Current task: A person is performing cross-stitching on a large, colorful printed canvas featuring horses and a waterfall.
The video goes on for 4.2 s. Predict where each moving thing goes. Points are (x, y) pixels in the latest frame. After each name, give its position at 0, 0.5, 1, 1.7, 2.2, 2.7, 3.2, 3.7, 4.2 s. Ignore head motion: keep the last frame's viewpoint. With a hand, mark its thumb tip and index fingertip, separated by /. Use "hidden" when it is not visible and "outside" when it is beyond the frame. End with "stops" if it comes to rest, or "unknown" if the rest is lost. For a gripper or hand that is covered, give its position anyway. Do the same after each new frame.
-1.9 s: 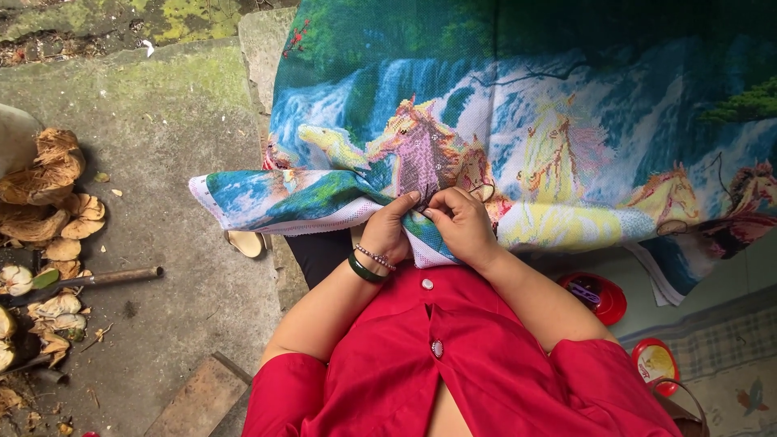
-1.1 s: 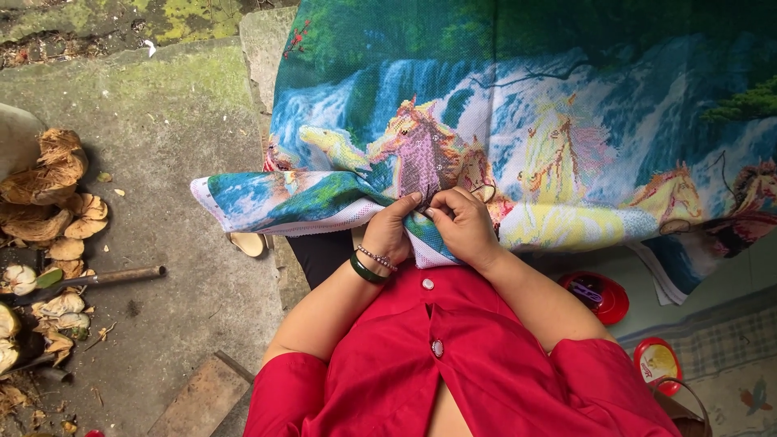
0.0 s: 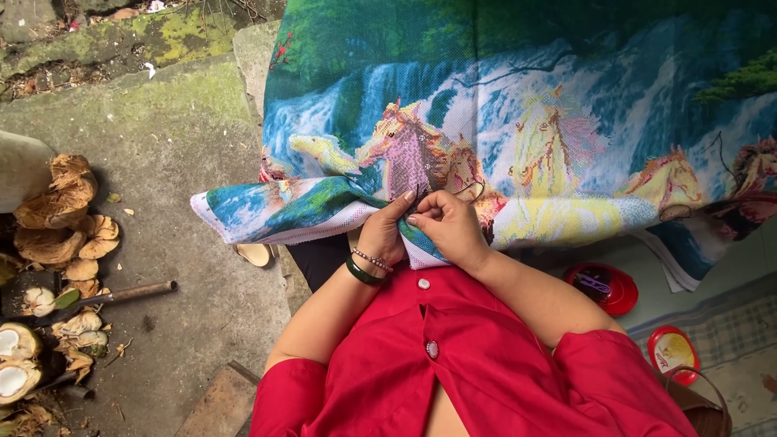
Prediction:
needle with dark thread: (409, 215) (409, 213) (410, 211) (413, 212) (424, 192) (548, 147) (664, 159) (425, 187) (425, 201)
right hand: (413, 218)/(418, 208) (414, 218)/(420, 212) (417, 214)/(420, 213) (413, 219)/(424, 202) (432, 194)/(416, 185) (577, 114)/(582, 115) (726, 132)/(727, 148) (430, 184)/(424, 175) (433, 202)/(431, 200)

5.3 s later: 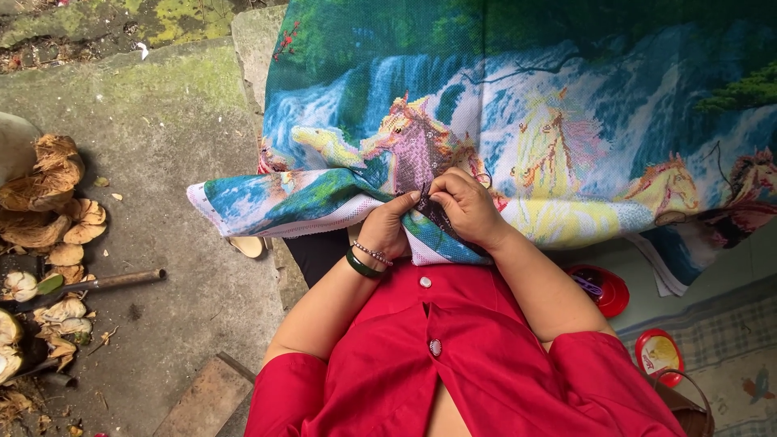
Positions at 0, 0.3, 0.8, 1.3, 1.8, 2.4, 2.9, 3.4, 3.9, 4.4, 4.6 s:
needle with dark thread: (427, 195) (428, 190) (480, 155) (557, 118) (421, 204) (421, 203) (420, 200) (421, 198) (423, 197) (425, 201) (433, 192)
right hand: (431, 192)/(430, 192) (435, 190)/(431, 184) (516, 115)/(520, 113) (600, 92)/(594, 94) (426, 203)/(428, 203) (427, 200)/(429, 202) (426, 200)/(429, 198) (426, 201)/(427, 199) (427, 201)/(428, 198) (423, 213)/(433, 199) (426, 207)/(439, 188)

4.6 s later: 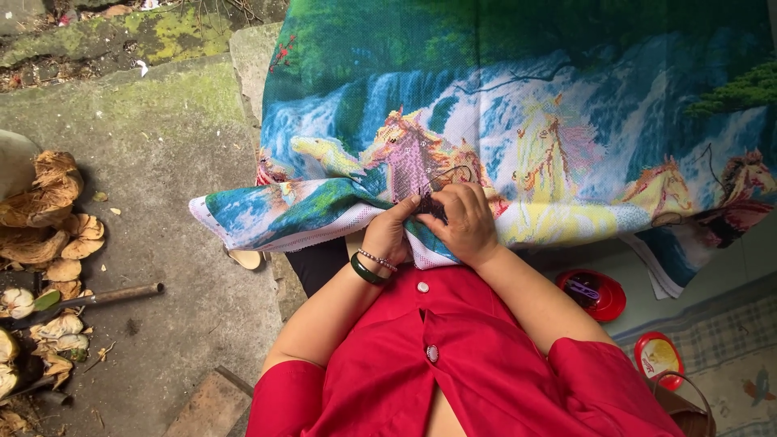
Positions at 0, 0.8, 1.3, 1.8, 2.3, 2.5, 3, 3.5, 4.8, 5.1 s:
needle with dark thread: (429, 199) (460, 164) (645, 157) (598, 162) (427, 205) (428, 204) (428, 203) (427, 202) (608, 167) (435, 191)
right hand: (422, 214)/(434, 196) (473, 138)/(479, 142) (709, 138)/(705, 148) (649, 137)/(645, 136) (432, 206)/(432, 201) (434, 206)/(433, 203) (433, 201)/(432, 199) (430, 197)/(428, 199) (655, 143)/(665, 149) (442, 192)/(436, 185)

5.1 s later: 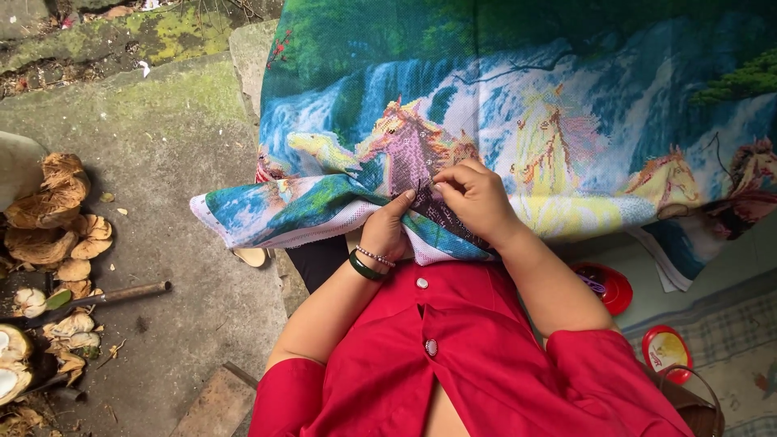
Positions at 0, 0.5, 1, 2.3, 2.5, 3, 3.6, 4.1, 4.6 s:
needle with dark thread: (433, 185) (431, 191) (429, 192) (429, 197) (428, 197) (427, 198) (414, 199) (603, 98) (449, 175)
right hand: (441, 185)/(434, 178) (436, 192)/(433, 187) (432, 189)/(430, 188) (434, 194)/(433, 193) (432, 194)/(431, 192) (430, 193)/(428, 193) (422, 191)/(412, 194) (661, 76)/(661, 76) (463, 163)/(455, 167)

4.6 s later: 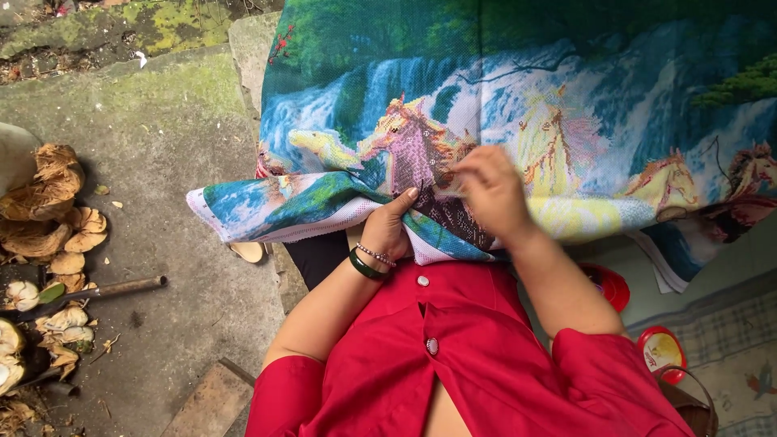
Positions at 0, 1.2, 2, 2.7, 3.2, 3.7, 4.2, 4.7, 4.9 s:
needle with dark thread: (452, 174) (429, 193) (457, 197) (464, 188) (429, 201) stops
right hand: (466, 161)/(458, 165) (432, 189)/(430, 190) (491, 179)/(480, 179) (475, 183)/(470, 183) (434, 201)/(433, 199) stops

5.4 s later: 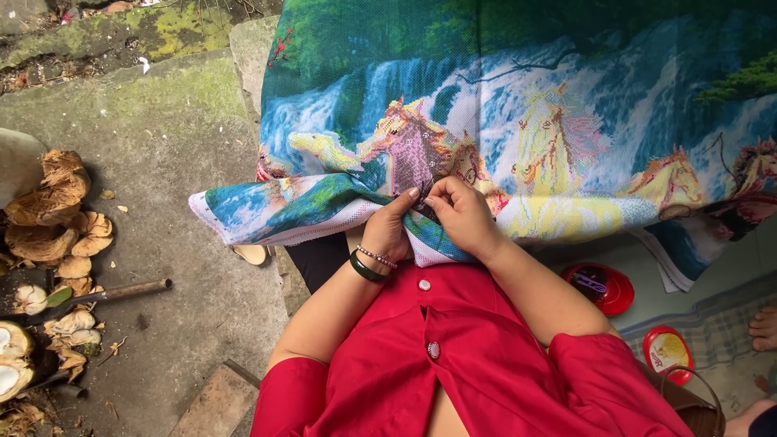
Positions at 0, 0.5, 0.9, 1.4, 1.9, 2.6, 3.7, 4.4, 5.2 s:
needle with dark thread: (424, 200) (425, 204) (426, 204) (421, 194) (579, 207) (428, 186) (426, 192) (426, 191) (437, 165)
right hand: (431, 198)/(430, 196) (428, 199)/(429, 201) (428, 199)/(430, 201) (425, 190)/(419, 182) (634, 193)/(642, 189) (436, 186)/(433, 179) (432, 191)/(430, 189) (428, 187)/(429, 190) (457, 140)/(451, 146)

